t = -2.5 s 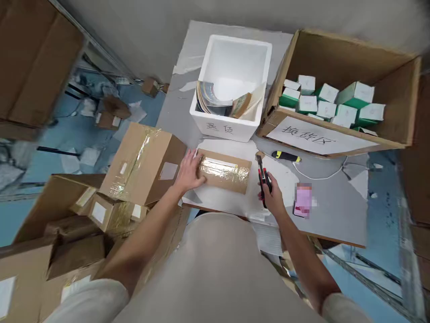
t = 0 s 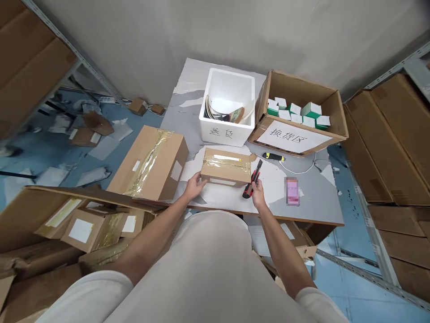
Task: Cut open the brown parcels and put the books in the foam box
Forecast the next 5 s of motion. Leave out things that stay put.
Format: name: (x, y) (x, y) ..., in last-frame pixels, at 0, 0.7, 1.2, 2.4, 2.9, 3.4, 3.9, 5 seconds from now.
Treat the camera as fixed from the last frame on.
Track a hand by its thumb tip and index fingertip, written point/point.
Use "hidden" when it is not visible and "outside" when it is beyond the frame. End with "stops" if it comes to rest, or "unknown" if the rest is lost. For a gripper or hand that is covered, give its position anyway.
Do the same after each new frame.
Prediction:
small brown taped parcel: (226, 167) (228, 181) (228, 180) (232, 171) stops
red and black utility knife: (253, 180) (259, 183) (256, 196) (227, 173) (225, 170) (235, 176) (276, 181) (257, 193)
left hand: (207, 181)/(204, 172) (205, 175)/(206, 175) (208, 193)/(207, 189) (223, 187)/(224, 180) (223, 186)/(224, 179) (223, 188)/(225, 181) (223, 186)/(225, 179) (232, 187)/(229, 162)
right hand: (253, 181)/(253, 180) (261, 182)/(260, 182) (256, 197)/(256, 196) (231, 177)/(227, 170) (235, 175)/(225, 168) (246, 178)/(238, 174) (285, 192)/(280, 180) (266, 210)/(260, 192)

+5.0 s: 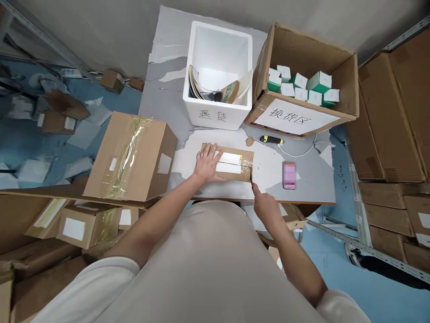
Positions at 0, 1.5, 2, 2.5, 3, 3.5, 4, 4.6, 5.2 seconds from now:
red and black utility knife: (253, 184) (242, 193) (257, 172) (258, 173) (253, 174) (250, 176) (252, 184) (259, 173) (258, 178)
left hand: (226, 179)/(223, 152) (215, 148)/(214, 131) (204, 156)/(194, 154) (217, 177)/(216, 153) unknown
right hand: (262, 202)/(256, 183) (244, 191)/(243, 190) (260, 170)/(257, 172) (258, 173)/(261, 164) (258, 185)/(257, 172) (259, 193)/(253, 175) (259, 199)/(255, 184) (259, 182)/(263, 174) (234, 166)/(232, 148)

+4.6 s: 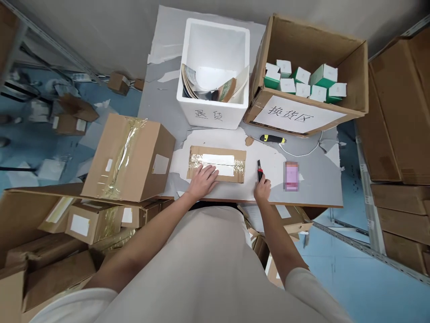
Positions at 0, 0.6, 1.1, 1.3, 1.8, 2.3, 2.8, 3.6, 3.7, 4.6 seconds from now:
small brown taped parcel: (217, 164) (217, 159) (222, 154) (224, 153) (223, 161) (219, 168) (216, 179) (206, 185) (204, 182) (203, 181)
red and black utility knife: (260, 173) (260, 179) (259, 184) stops
left hand: (217, 182)/(219, 173) (218, 182)/(218, 173) (221, 182)/(217, 167) (223, 179)/(216, 164) (212, 182)/(213, 184) (220, 200)/(221, 177) (202, 172)/(201, 170) (197, 185)/(192, 168) (212, 190)/(196, 165) (215, 196)/(202, 169)
right hand: (259, 183)/(264, 174) (231, 167)/(228, 148) (234, 139)/(235, 137) (237, 140)/(232, 136) (242, 164)/(231, 162) (236, 170)/(228, 172) (259, 180)/(249, 176) (231, 170)/(230, 162) (226, 167)/(232, 157) (229, 166)/(229, 157)

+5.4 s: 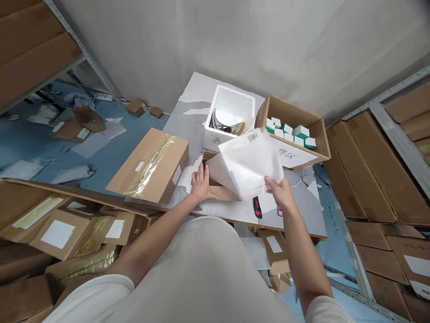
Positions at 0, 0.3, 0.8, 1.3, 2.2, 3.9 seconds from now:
small brown taped parcel: (216, 182) (229, 190) stops
white foam wrapping sheet: (247, 165) (248, 167) (243, 195) (197, 162) (203, 167) (197, 170)
book with blue patterned cover and white back: (251, 161) (257, 166) (249, 183) (252, 175) (265, 169) (237, 178)
left hand: (218, 197)/(206, 166) (225, 183)/(213, 162) (223, 191)/(223, 185) (177, 156)/(178, 156) (195, 169)/(196, 160) unknown
right hand: (266, 177)/(264, 171) (258, 188)/(259, 183) (273, 171)/(256, 170) (270, 174)/(267, 170) (281, 186)/(279, 182) (269, 159)/(266, 158)

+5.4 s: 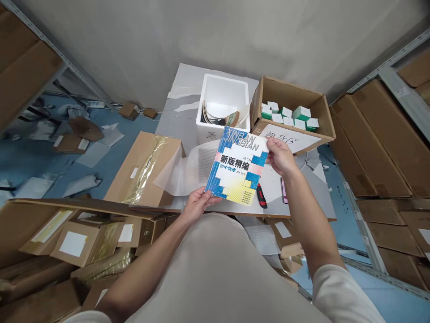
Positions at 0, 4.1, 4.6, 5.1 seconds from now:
large brown taped parcel: (144, 171) (149, 165) (156, 166) (233, 168)
book with blue patterned cover and white back: (238, 166) (225, 114) stops
left hand: (212, 191)/(216, 191) (133, 194)/(118, 193) unknown
right hand: (267, 137)/(263, 145) (191, 153)/(191, 141) (196, 156)/(198, 154) (255, 192)/(259, 189)

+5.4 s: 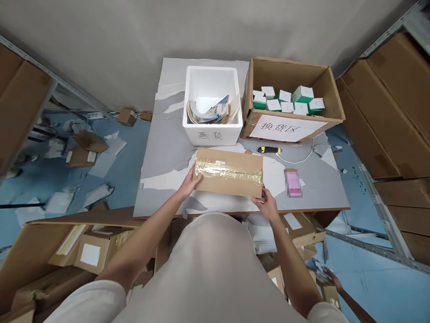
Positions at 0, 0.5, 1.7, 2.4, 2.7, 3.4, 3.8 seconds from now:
large brown taped parcel: (228, 173) (225, 172) (220, 176) (220, 179) (220, 176) (220, 175) (219, 173)
left hand: (200, 174)/(197, 163) (199, 187)/(196, 179) (195, 198)/(193, 191) (188, 175)/(190, 183) (193, 201)/(191, 187) (192, 169)/(192, 170) (188, 188)/(185, 177)
right hand: (252, 199)/(257, 188) (253, 190)/(252, 184) (247, 197)/(247, 189) (257, 174)/(250, 178) (249, 197)/(251, 180) (250, 169)/(246, 170) (252, 187)/(252, 176)

